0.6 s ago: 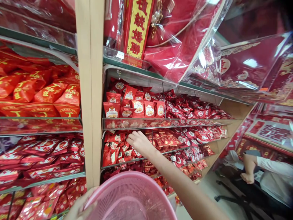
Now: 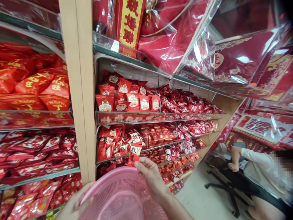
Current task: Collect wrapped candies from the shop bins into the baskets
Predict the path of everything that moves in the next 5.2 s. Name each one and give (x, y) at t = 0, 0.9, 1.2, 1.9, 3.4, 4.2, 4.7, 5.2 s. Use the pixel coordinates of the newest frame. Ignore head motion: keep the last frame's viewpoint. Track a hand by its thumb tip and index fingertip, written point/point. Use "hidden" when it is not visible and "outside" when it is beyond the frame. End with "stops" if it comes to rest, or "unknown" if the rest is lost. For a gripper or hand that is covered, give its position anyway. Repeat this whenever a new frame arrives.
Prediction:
pink plastic basket: (123, 200) (123, 214) (123, 206) (125, 197) (122, 205) (127, 198) (126, 199) (121, 214)
red and white wrapped candy: (135, 154) outside outside (113, 210) (114, 216) (115, 210) (115, 211) (116, 216)
red and white wrapped candy: hidden hidden hidden hidden (124, 214) (125, 208) (125, 208) (127, 214)
red and white wrapped candy: hidden hidden hidden hidden hidden hidden (122, 129) (131, 195)
left hand: (95, 196)/(98, 184) (99, 207)/(104, 192) (92, 210)/(98, 193) (92, 205)/(96, 192) (96, 204)/(101, 192) (95, 202)/(99, 190) (95, 204)/(99, 191) (98, 202)/(102, 192)
right hand: (136, 162)/(136, 163) outside (121, 198)/(123, 205) (114, 134)/(114, 138) unknown

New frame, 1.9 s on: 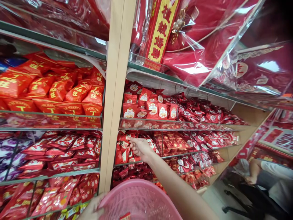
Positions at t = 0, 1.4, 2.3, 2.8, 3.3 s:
pink plastic basket: (137, 205) (136, 213) (140, 206) (139, 207) outside
red and white wrapped candy: (125, 217) outside (129, 217) (129, 218) outside
red and white wrapped candy: hidden outside (139, 216) (138, 217) outside
red and white wrapped candy: hidden hidden hidden (138, 134) (144, 203)
left hand: (106, 208)/(109, 194) (112, 207)/(115, 195) (110, 205)/(112, 193) (110, 206)/(113, 194) (114, 205)/(116, 196)

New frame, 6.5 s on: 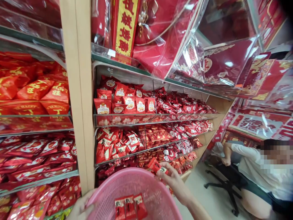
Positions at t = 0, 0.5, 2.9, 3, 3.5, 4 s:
pink plastic basket: hidden (134, 215) (123, 196) (124, 197) (125, 202) (125, 206)
red and white wrapped candy: hidden (122, 214) (114, 208) (114, 210) (116, 212) (116, 213)
red and white wrapped candy: hidden (133, 211) (123, 205) (123, 206) (126, 208) (127, 209)
red and white wrapped candy: hidden (144, 213) (133, 205) (133, 206) (137, 211) (138, 213)
red and white wrapped candy: (157, 167) (146, 194) (130, 198) (130, 198) (132, 199) (133, 200)
red and white wrapped candy: hidden hidden (119, 130) (118, 131) (138, 150) (133, 166)
right hand: (160, 172)/(159, 168) (149, 200)/(146, 194) (126, 130)/(123, 131) (127, 132)/(124, 132) (144, 154)/(141, 152) (143, 164)/(143, 169)

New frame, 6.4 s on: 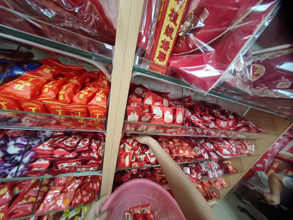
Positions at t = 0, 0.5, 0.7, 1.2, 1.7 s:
pink plastic basket: (142, 204) (142, 204) (142, 204) (143, 205) (145, 210)
red and white wrapped candy: (149, 218) (150, 217) (150, 217) (150, 218) outside

